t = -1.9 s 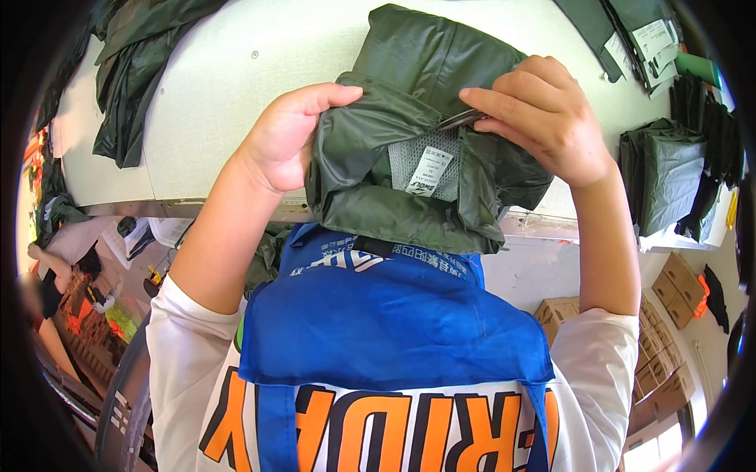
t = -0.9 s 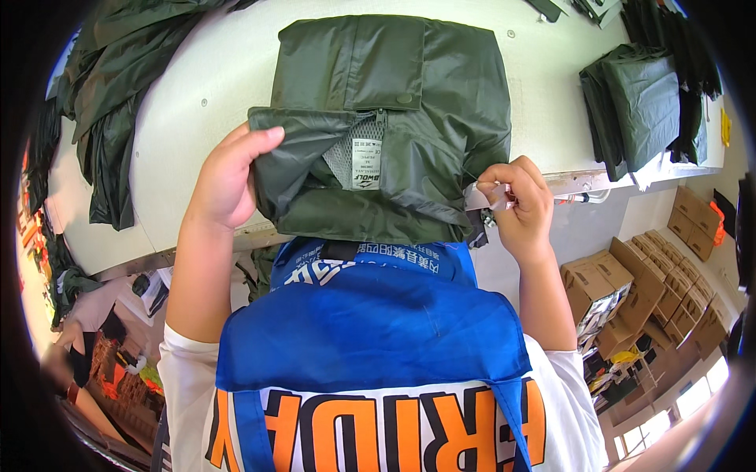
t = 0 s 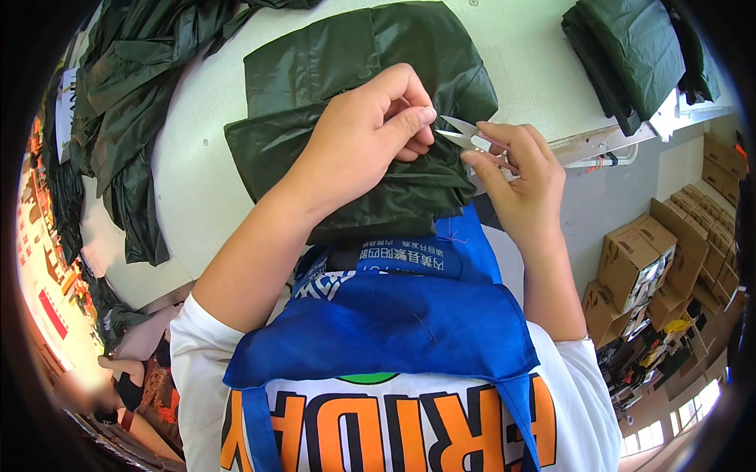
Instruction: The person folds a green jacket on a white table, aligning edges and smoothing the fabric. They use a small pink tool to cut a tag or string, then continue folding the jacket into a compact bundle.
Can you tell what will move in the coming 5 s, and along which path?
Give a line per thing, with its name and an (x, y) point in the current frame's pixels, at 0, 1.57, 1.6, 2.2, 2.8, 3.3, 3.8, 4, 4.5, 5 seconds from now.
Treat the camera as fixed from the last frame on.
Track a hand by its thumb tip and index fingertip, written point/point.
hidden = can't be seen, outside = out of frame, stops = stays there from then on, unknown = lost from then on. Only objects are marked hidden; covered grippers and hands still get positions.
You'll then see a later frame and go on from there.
green jacket: (354, 118) (340, 164) (339, 167) (348, 173) (357, 160) (370, 144) (379, 138) (367, 150) (371, 111) (402, 113)
pink thread snips: (475, 140) hidden hidden (518, 73) stops
left hand: (430, 110)/(424, 121) (259, 200)/(245, 205) (256, 198)/(242, 201) (275, 231)/(261, 224) (315, 249)/(342, 230) (262, 160)/(238, 131) (316, 152)/(300, 144) (317, 180)/(328, 152) (379, 160)/(376, 146) (407, 171)/(411, 157)
right hand: (467, 154)/(483, 131) (501, 150)/(532, 177) (502, 150)/(533, 178) (485, 193)/(499, 192) (450, 259)/(432, 234) (354, 116)/(367, 68) (421, 104)/(454, 102) (434, 147)/(432, 107) (410, 94)/(410, 42) (418, 185)/(448, 102)

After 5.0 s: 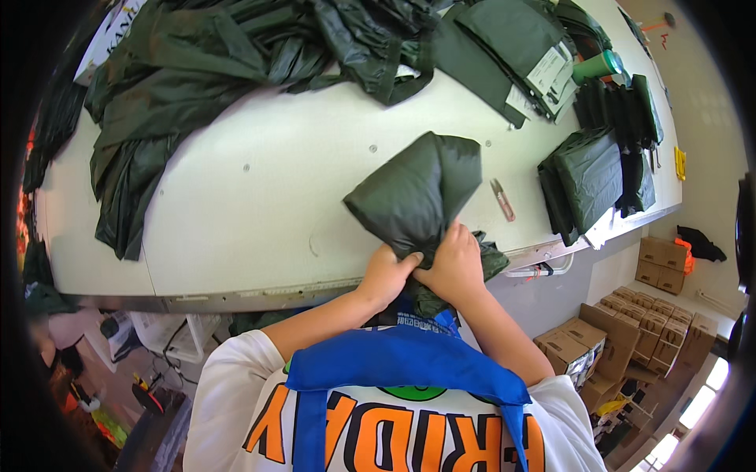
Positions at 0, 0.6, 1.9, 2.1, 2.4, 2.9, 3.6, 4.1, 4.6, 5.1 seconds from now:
green jacket: (425, 212) (504, 235) (447, 209) (441, 212) (414, 274) (425, 251) (425, 279) (427, 286) (408, 297) (415, 290)
green storage pouch: (475, 73) (475, 60) (343, 199) (341, 197) (335, 185) (347, 159) (402, 151) (390, 154) (370, 144) (362, 141)
left hand: (419, 254)/(420, 246) (476, 92)/(480, 84) (332, 269)/(300, 242) (326, 257)/(328, 238) (317, 229)/(328, 206) (378, 257)/(386, 240) (364, 286)/(377, 259) (410, 267)/(416, 262) (511, 230)/(523, 219) (492, 215)/(494, 202)
right hand: (421, 267)/(460, 213) (497, 267)/(525, 236) (448, 238)/(476, 185) (446, 245)/(470, 190) (470, 288)/(433, 249) (426, 251)/(441, 192) (418, 250)/(424, 209) (414, 247)/(423, 213) (406, 235)/(403, 206) (395, 228)/(402, 199)

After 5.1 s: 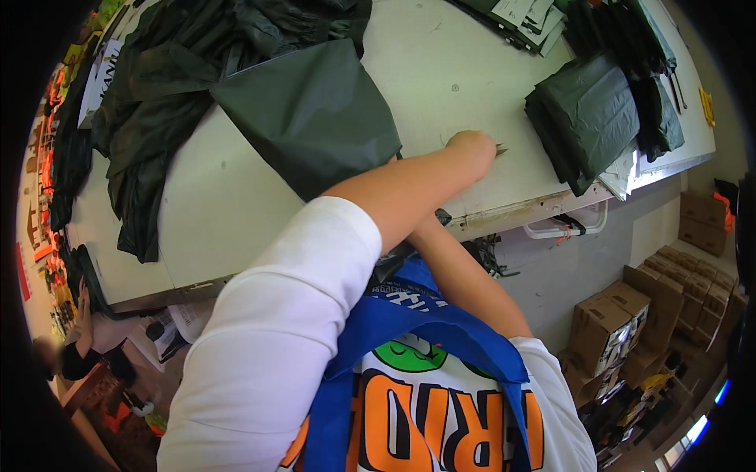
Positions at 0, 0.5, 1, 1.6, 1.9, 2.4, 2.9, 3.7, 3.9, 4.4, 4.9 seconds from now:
green jacket: (396, 257) (373, 232) (389, 239) (391, 237) (385, 233) (385, 231) (436, 183) (384, 209) (362, 229) (381, 229) (369, 240)
pink thread snips: (494, 151) (315, 222) (344, 241) (338, 233) (277, 206) (258, 211) stops
green storage pouch: (317, 116) (328, 126) (344, 131) (345, 134) (344, 131) (340, 122) (360, 90) (358, 123) (344, 132) (350, 134) (342, 142)
left hand: (477, 167)/(480, 153) (309, 262)/(316, 216) (341, 261)/(351, 225) (334, 253)/(345, 221) (284, 226)/(280, 205) (328, 206)/(302, 167) (326, 203)/(294, 158) (328, 196)/(364, 190) (324, 201)/(365, 199) (336, 215)/(350, 192) (340, 216)/(342, 178)
right hand: (364, 194)/(372, 164) (370, 206)/(392, 151) (374, 205)/(393, 151) (376, 205)/(393, 150) (375, 204)/(392, 150) (372, 202)/(382, 150) (415, 123)/(410, 108) (380, 161)/(389, 146) (350, 185)/(363, 169) (388, 176)/(385, 166) (362, 172)/(360, 146)

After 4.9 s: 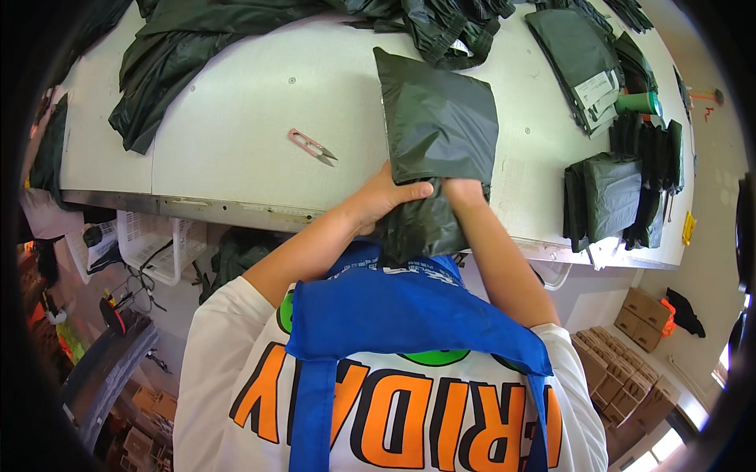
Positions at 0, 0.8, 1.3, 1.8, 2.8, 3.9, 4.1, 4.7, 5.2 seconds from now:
green jacket: (421, 222) (405, 213) (410, 237) (397, 147) (434, 163) (450, 177) (448, 183) (444, 181) (449, 187)
green storage pouch: (438, 124) (427, 125) (417, 159) (468, 167) (475, 199) (490, 214) (493, 220) (489, 214) (496, 210)
left hand: (433, 190)/(419, 154) (392, 219)/(391, 160) (367, 234)/(361, 186) (386, 115)/(383, 114) (443, 155)/(418, 148) (441, 143)/(448, 151) (448, 142)/(458, 157) (455, 160)/(446, 139) (462, 173)/(462, 151)
right hand: (433, 158)/(439, 134) (392, 158)/(403, 125) (446, 212)/(457, 203) (435, 231)/(432, 219) (455, 133)/(448, 111) (501, 151)/(473, 117) (487, 156)/(470, 130) (501, 143)/(493, 113) (481, 163)/(470, 125)

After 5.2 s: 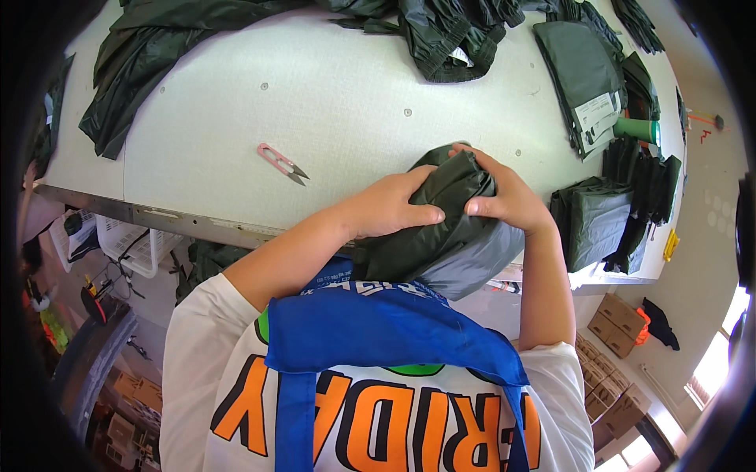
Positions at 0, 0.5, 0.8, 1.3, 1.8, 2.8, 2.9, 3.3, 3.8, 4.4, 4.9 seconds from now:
green jacket: (425, 224) (429, 215) (426, 215) (404, 223) (409, 221) (422, 176) (423, 176) (409, 178) (407, 164) (386, 183) (380, 192)
green storage pouch: (472, 254) (470, 261) (469, 260) (465, 240) (465, 229) (470, 206) (473, 206) (459, 198) (451, 195) (437, 192) (432, 192)
left hand: (441, 213)/(445, 182) (425, 196)/(417, 194) (420, 187)/(420, 182) (414, 145)/(418, 138) (425, 149)/(423, 143) (380, 188)/(377, 179) (382, 194)/(377, 186) (382, 206)/(377, 207) (376, 212)/(364, 211) (366, 159)/(360, 152) (372, 175)/(367, 167)
right hand: (462, 207)/(456, 153) (469, 200)/(465, 166) (475, 172)/(472, 146) (440, 175)/(435, 162) (445, 165)/(463, 144) (428, 211)/(439, 184) (430, 210)/(441, 183) (415, 207)/(396, 190) (395, 219)/(386, 201) (383, 197)/(399, 145) (368, 193)/(380, 148)

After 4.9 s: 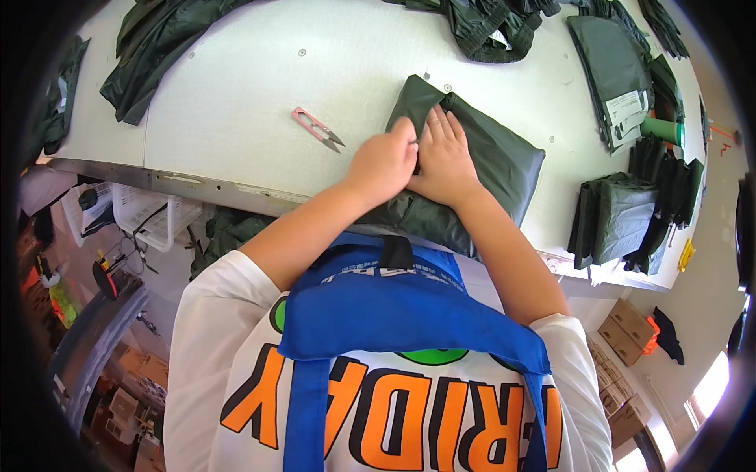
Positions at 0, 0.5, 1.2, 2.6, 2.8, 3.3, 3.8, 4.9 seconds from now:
green jacket: (420, 163) (413, 171) (432, 153) hidden hidden hidden hidden hidden
green storage pouch: (470, 168) (461, 175) (458, 179) (466, 168) (467, 179) (470, 180) (469, 180) (473, 186)
left hand: (411, 146)/(406, 137) (402, 166)/(399, 142) (416, 203)/(432, 187) (431, 151)/(424, 150) (427, 159)/(420, 155) (428, 160)/(422, 155) (424, 150)/(415, 150) (442, 138)/(435, 137)
right hand: (405, 165)/(419, 121) (428, 151)/(435, 132) (477, 136)/(489, 117) (413, 181)/(416, 149) (413, 178)/(414, 150) (416, 195)/(427, 162) (405, 210)/(429, 186) (408, 237)/(412, 235)

